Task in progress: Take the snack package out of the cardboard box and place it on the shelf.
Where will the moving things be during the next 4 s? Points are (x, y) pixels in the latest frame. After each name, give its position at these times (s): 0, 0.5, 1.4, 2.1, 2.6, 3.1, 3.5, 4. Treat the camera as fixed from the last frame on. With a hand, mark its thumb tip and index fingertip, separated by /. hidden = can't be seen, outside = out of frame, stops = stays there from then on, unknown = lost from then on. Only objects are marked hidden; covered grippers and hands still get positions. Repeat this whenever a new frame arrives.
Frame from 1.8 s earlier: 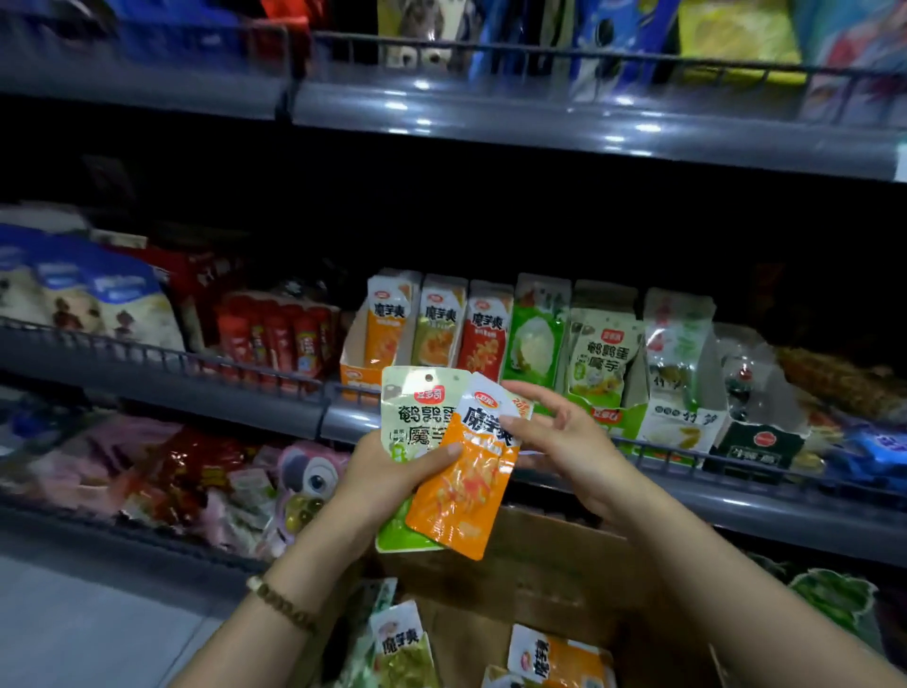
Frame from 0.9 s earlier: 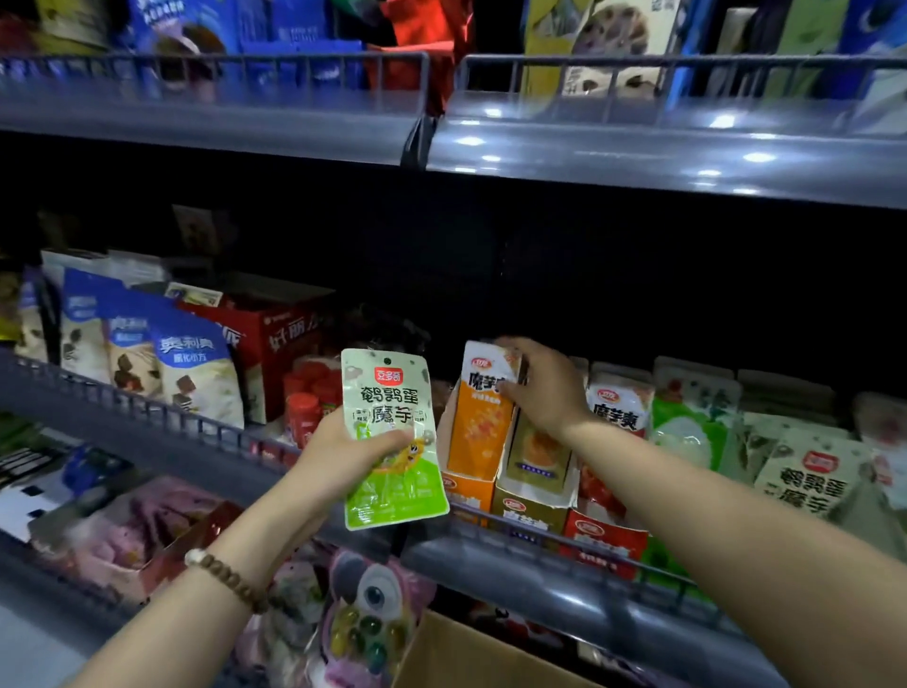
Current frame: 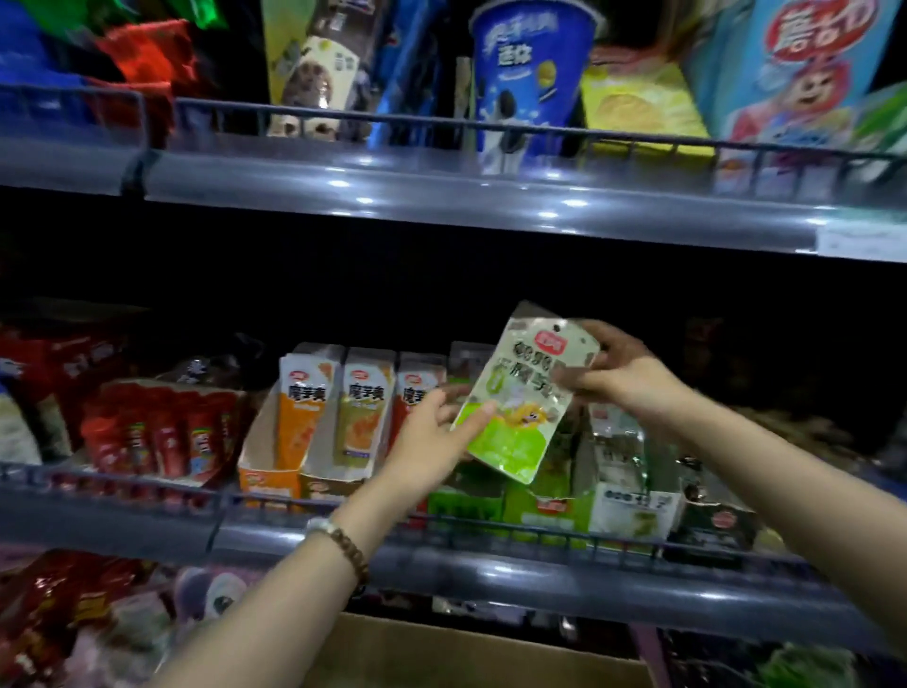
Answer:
green and white quail egg snack packet: (526, 394) (546, 439) (555, 430) stops
orange konjac snack packet: outside outside outside outside outside outside outside (448, 685)
left hand: (489, 409)/(479, 391) (530, 455)/(518, 418) (508, 626)/(480, 549) outside outside outside outside outside
right hand: (553, 378)/(555, 338) (561, 428)/(557, 386) (570, 605)/(563, 545) outside outside outside outside (410, 675)/(408, 649)

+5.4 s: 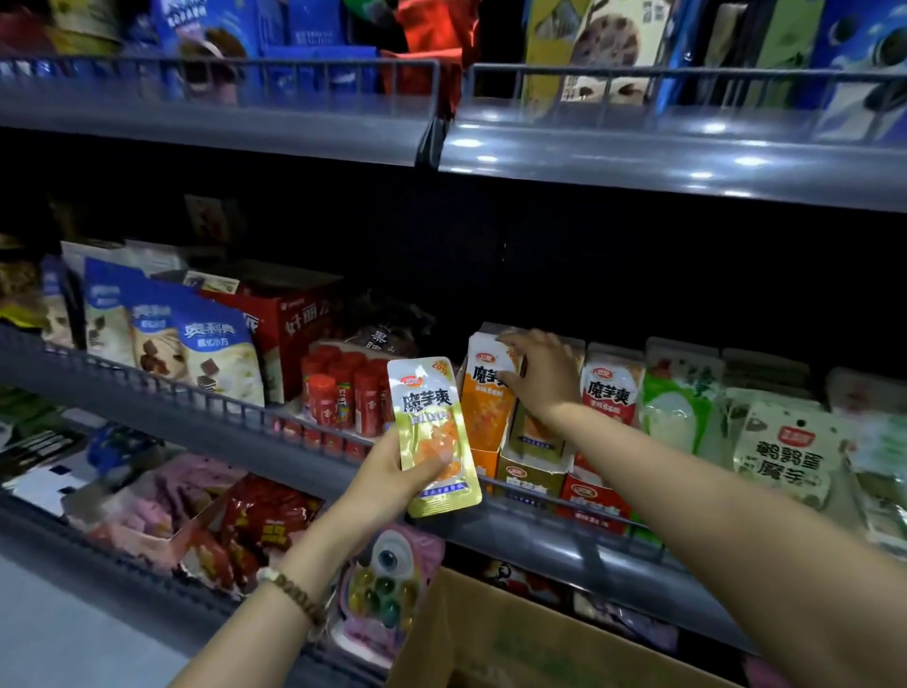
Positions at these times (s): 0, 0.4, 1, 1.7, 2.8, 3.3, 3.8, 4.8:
yellow konjac snack packet: (432, 434) (524, 425) (556, 364) (552, 401) stops
left hand: (450, 452)/(444, 430) (530, 447)/(532, 434) (548, 441)/(519, 383) (555, 465)/(525, 402) outside outside outside outside/(785, 656)
right hand: (499, 366)/(501, 333) (532, 397)/(526, 343) (568, 343)/(569, 319) (596, 411)/(594, 365) outside outside outside outside

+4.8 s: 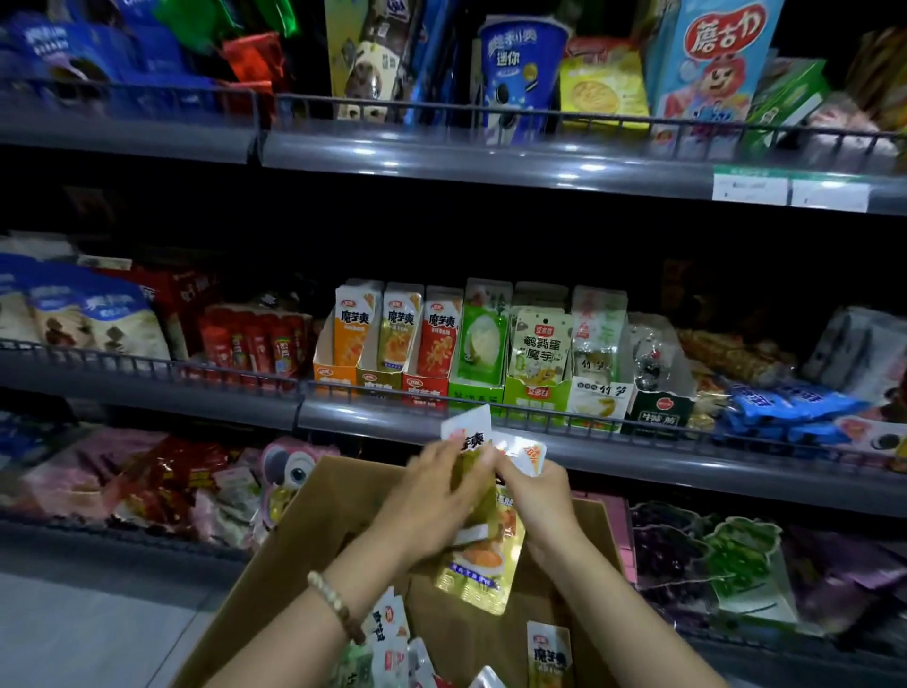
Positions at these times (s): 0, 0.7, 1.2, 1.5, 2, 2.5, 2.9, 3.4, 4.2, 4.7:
yellow konjac snack packet: (471, 475) (494, 525) (423, 424) (415, 364) (400, 315) (397, 334) hidden hidden hidden hidden
yellow konjac snack packet: (493, 532) (477, 481) (427, 419) (418, 361) (399, 316) (397, 335) stops
red konjac snack packet: (441, 684) (441, 684) (441, 684) (441, 684) (441, 684) (441, 684) (441, 684) (441, 684) (420, 672) (421, 610)
red konjac snack packet: hidden hidden hidden hidden hidden hidden hidden hidden outside (448, 658)
left hand: (499, 454)/(477, 425) (466, 477)/(478, 458) (423, 427)/(427, 421) (404, 365)/(409, 357) (392, 353)/(371, 315) (392, 358)/(373, 334) (402, 380)/(382, 340) (427, 579)/(419, 547) outside (432, 648)/(413, 599)
right hand: (482, 447)/(482, 457) (483, 405)/(499, 399) (443, 354)/(427, 346) (422, 346)/(424, 304) (393, 303)/(397, 275) (398, 321)/(396, 282) (435, 359)/(438, 318) (483, 583)/(490, 555) outside (450, 634)/(454, 640)

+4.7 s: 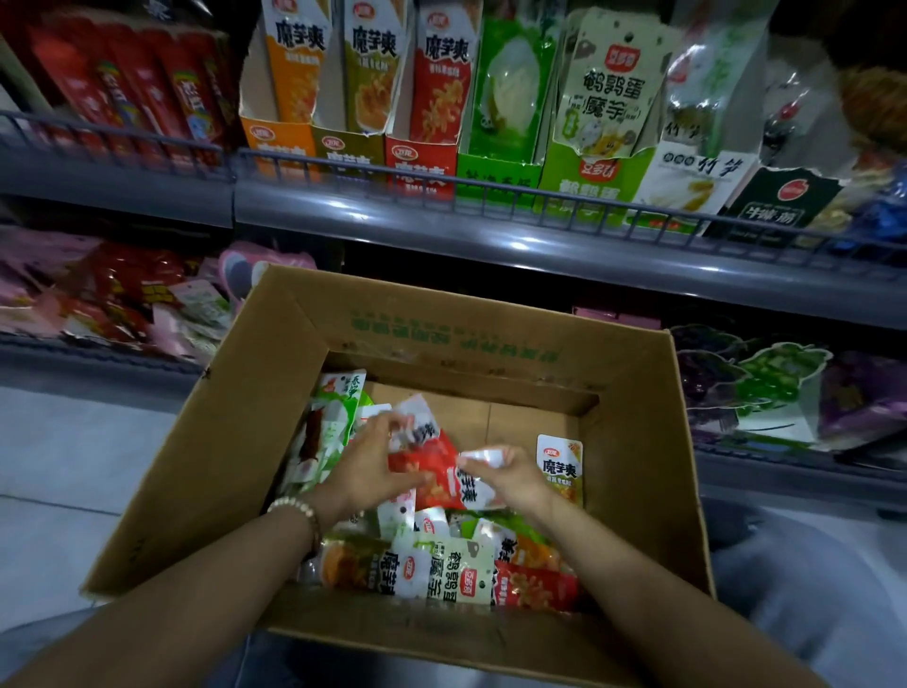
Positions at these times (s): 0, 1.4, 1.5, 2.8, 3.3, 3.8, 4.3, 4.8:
red konjac snack packet: (422, 443) (435, 362) (433, 341) (420, 126) outside (431, 54) hidden hidden
red konjac snack packet: (453, 482) (469, 375) (484, 357) (443, 174) outside (440, 85) (440, 67) (440, 67)
left hand: (436, 475)/(414, 427) (457, 299)/(485, 335) (439, 296)/(471, 331) (440, 135)/(420, 105) (392, 57)/(376, 59) (431, 150)/(404, 24) (438, 134)/(404, 37) (432, 367)/(412, 320)
right hand: (456, 462)/(460, 465) (460, 365)/(444, 352) (474, 345)/(472, 329) (456, 144)/(446, 35) outside (441, 63)/outside (450, 47)/outside (486, 414)/(483, 357)

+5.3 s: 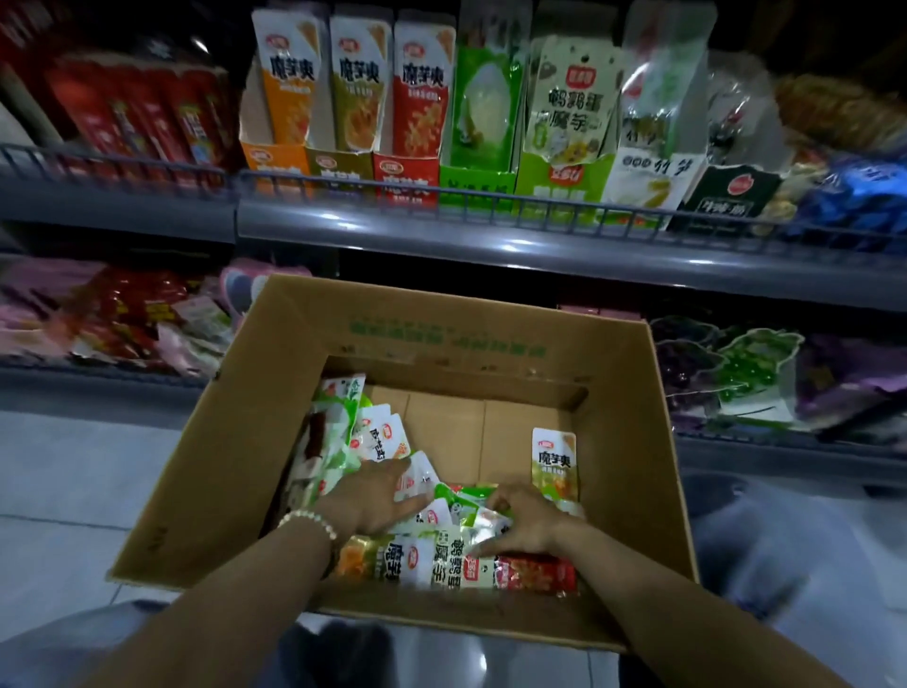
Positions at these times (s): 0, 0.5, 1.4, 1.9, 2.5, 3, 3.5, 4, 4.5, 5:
red konjac snack packet: (533, 573) (537, 594) (487, 357) (397, 201) outside (412, 75) (417, 94) stops
orange konjac snack packet: (417, 482) (411, 491) (449, 384) (336, 178) (279, 82) (300, 85) (302, 74) (281, 26) (287, 89) (286, 75)
left hand: (435, 494)/(407, 455) (428, 510)/(405, 476) (485, 375)/(494, 387) (396, 244)/(379, 224) (297, 80)/(307, 87) (313, 90)/(320, 95) (305, 84)/(313, 93) (244, 85)/(245, 73) (259, 104)/(246, 75) (385, 302)/(389, 270)
right hand: (470, 550)/(485, 506) (487, 576)/(496, 556) (505, 329)/(490, 319) (433, 174)/(439, 142) outside (426, 66)/(434, 10) (312, 37)/outside outside (315, 40)/outside (434, 297)/(429, 254)

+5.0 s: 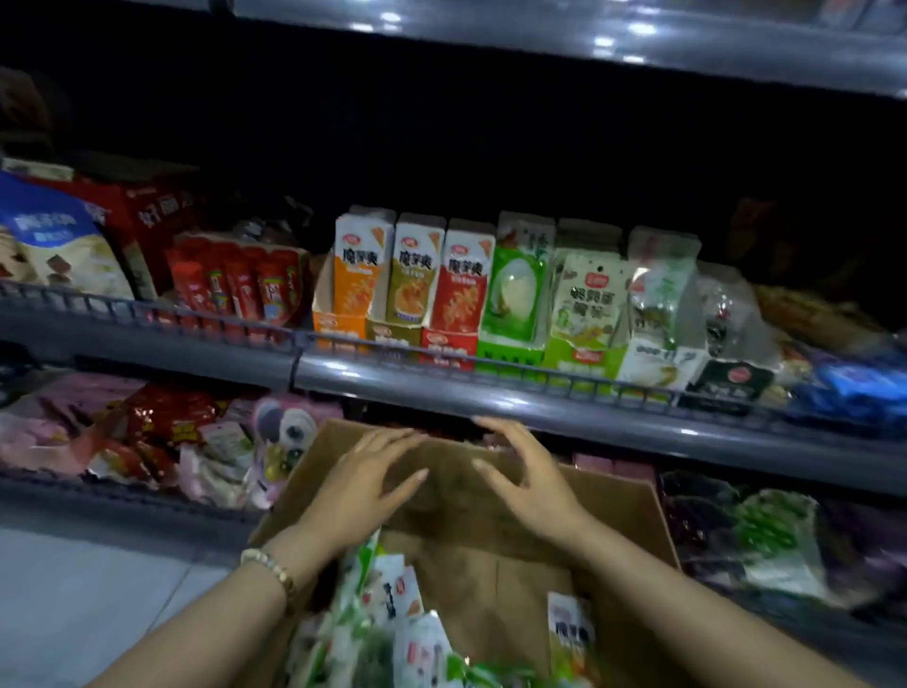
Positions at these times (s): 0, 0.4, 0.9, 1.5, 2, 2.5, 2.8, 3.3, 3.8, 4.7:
green panda bamboo shoot packet: hidden (411, 676) (412, 673) (461, 536) (551, 458) (672, 410) (638, 439) (580, 420) (602, 409) (669, 280)
green panda bamboo shoot packet: hidden (366, 675) (368, 667) (437, 597) (522, 517) (543, 447) (538, 418) (533, 443) (569, 398) (671, 274)
left hand: (430, 470)/(430, 431) (405, 616)/(393, 574) (386, 673)/(383, 640) (457, 499)/(458, 501) (556, 496)/(557, 486) (542, 441)/(543, 417) (517, 414)/(515, 388) (523, 349)/(537, 353) (611, 483)/(587, 405) (653, 357)/(625, 312)
right hand: (472, 463)/(470, 422) (465, 641)/(470, 630) (413, 668)/(428, 654) (480, 535)/(473, 520) (555, 441)/(546, 434) (663, 411)/(647, 409) (642, 439)/(621, 445) (577, 414)/(561, 393) (595, 403)/(599, 387) (667, 295)/(679, 260)

